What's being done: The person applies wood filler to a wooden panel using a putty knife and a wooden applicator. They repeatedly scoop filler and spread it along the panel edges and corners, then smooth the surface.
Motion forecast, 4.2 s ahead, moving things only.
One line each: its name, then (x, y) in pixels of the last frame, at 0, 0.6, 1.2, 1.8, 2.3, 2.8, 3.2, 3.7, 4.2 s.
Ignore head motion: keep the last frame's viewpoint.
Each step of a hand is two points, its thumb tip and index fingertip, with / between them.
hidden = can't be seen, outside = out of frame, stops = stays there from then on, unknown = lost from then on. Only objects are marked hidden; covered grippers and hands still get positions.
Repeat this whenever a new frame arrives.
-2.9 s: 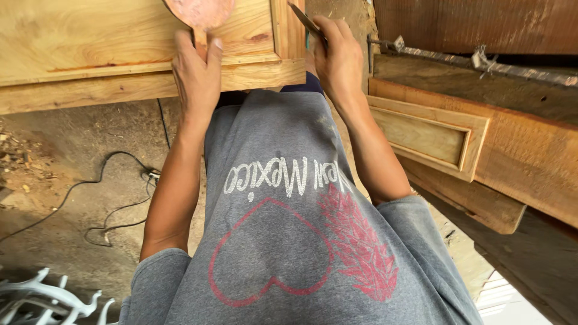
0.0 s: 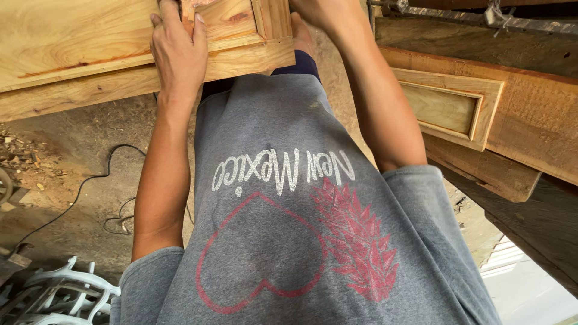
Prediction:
round wooden paddle with pink filler: (191, 5) outside outside (191, 12) (190, 18) (192, 18) (190, 22) stops
pointed metal putty knife: hidden hidden outside (288, 22) (284, 25) (283, 46) (277, 30) (281, 25) (284, 27)
left hand: (194, 18)/(179, 1) (199, 16)/(181, 8) (198, 14)/(184, 13) (199, 17)/outside (198, 18)/(179, 3) (198, 18)/(180, 6) (199, 20)/(181, 9) (198, 21)/(183, 14) (199, 23)/(186, 21)

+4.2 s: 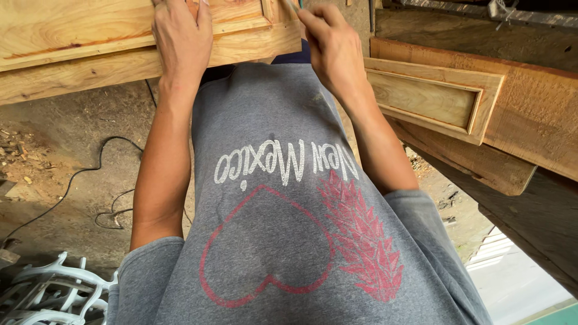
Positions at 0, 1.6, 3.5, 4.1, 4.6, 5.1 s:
round wooden paddle with pink filler: (192, 5) hidden hidden hidden hidden (179, 7)
pointed metal putty knife: (293, 8) hidden (293, 43) (292, 29) (288, 39) outside
right hand: (311, 32)/(299, 11) (294, 13)/(295, 15) (325, 50)/(307, 40) (320, 35)/(297, 25) (311, 44)/(298, 30) outside

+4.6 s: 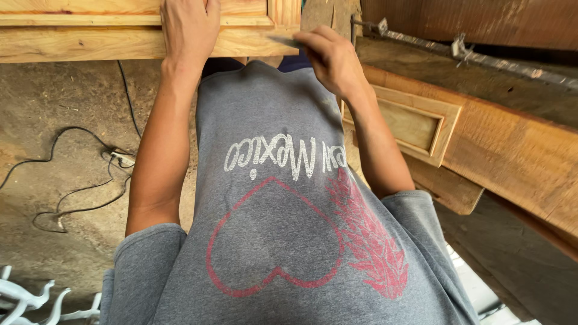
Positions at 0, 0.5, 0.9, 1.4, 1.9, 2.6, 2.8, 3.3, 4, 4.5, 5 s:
round wooden paddle with pink filler: hidden outside (201, 37) (190, 79) (263, 122) (298, 86) (299, 81) (313, 37) (309, 1) outside (333, 11)
pointed metal putty knife: (289, 42) (409, 10) outside outside outside outside outside outside outside outside outside
left hand: outside/(203, 6) outside (233, 48)/(228, 46) (230, 81)/(226, 78) (290, 99)/(292, 103) (329, 80)/(323, 65) (320, 70)/(319, 60) (337, 14)/(329, 13) outside outside outside
right hand: (309, 50)/(299, 35) (395, 20)/(401, 20) outside outside outside outside outside outside outside outside outside

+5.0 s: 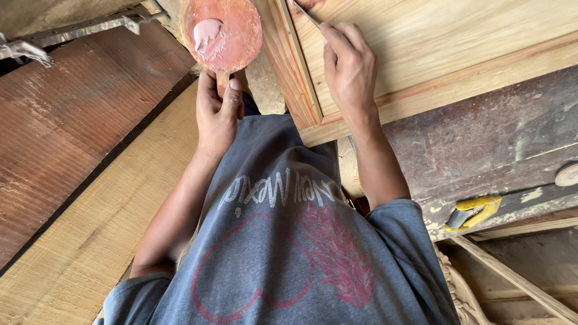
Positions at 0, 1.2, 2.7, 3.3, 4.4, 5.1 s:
pointed metal putty knife: (308, 15) (305, 17) (305, 29) (305, 24) hidden hidden
right hand: (330, 39)/(326, 24) (322, 41)/(318, 24) (321, 47)/(312, 36) (316, 44)/(308, 29) (349, 22)/(332, 12) (349, 23)/(340, 20)

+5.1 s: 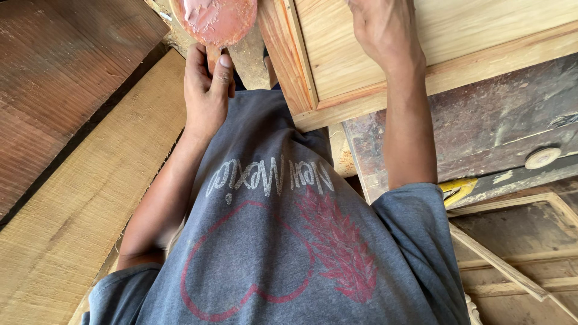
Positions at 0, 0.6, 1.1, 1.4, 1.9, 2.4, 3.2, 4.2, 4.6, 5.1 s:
round wooden paddle with pink filler: (214, 17) (252, 16) (255, 14) (220, 9) (220, 9) (214, 11) (219, 12) (229, 12) (220, 11) (222, 12)
pointed metal putty knife: hidden (280, 35) (284, 53) (316, 6) (318, 11) (312, 16) (315, 10) (322, 22) (314, 7) (311, 8)
left hand: (225, 57)/(222, 55) (253, 70)/(242, 59) (250, 66)/(237, 52) (230, 61)/(225, 58) (230, 60)/(224, 55) (226, 62)/(220, 60) (230, 64)/(223, 60) (238, 65)/(231, 52) (230, 65)/(222, 62) (232, 64)/(225, 60)
right hand: (354, 3)/outside (314, 65)/(305, 43) (315, 65)/(308, 49) (340, 37)/(337, 15) (328, 32)/(324, 18) (332, 35)/(324, 31) (331, 35)/(325, 22) (335, 51)/(331, 40) (325, 28)/(317, 16) (331, 22)/(320, 12)

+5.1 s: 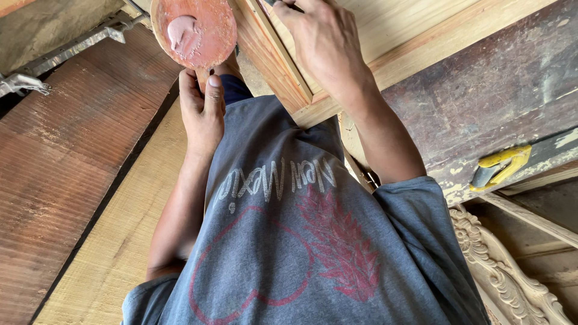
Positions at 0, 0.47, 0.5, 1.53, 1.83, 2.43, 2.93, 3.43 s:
round wooden paddle with pink filler: (194, 30) (193, 29) (193, 29) (202, 34) (190, 36) (252, 21) outside outside
pointed metal putty knife: (274, 3) (297, 36) (294, 29) (287, 2) outside (383, 24) (402, 28) (339, 46)
left hand: (213, 76)/(209, 74) (211, 72)/(207, 68) (211, 72)/(207, 66) (218, 74)/(215, 69) (209, 78)/(203, 68) (256, 68)/(264, 43) (221, 2)/outside (116, 22)/(145, 30)
right hand: (297, 11)/(285, 4) (318, 54)/(308, 48) (317, 51)/(307, 43) outside outside (386, 40)/(387, 22) (393, 49)/(393, 40) (306, 67)/(313, 55)

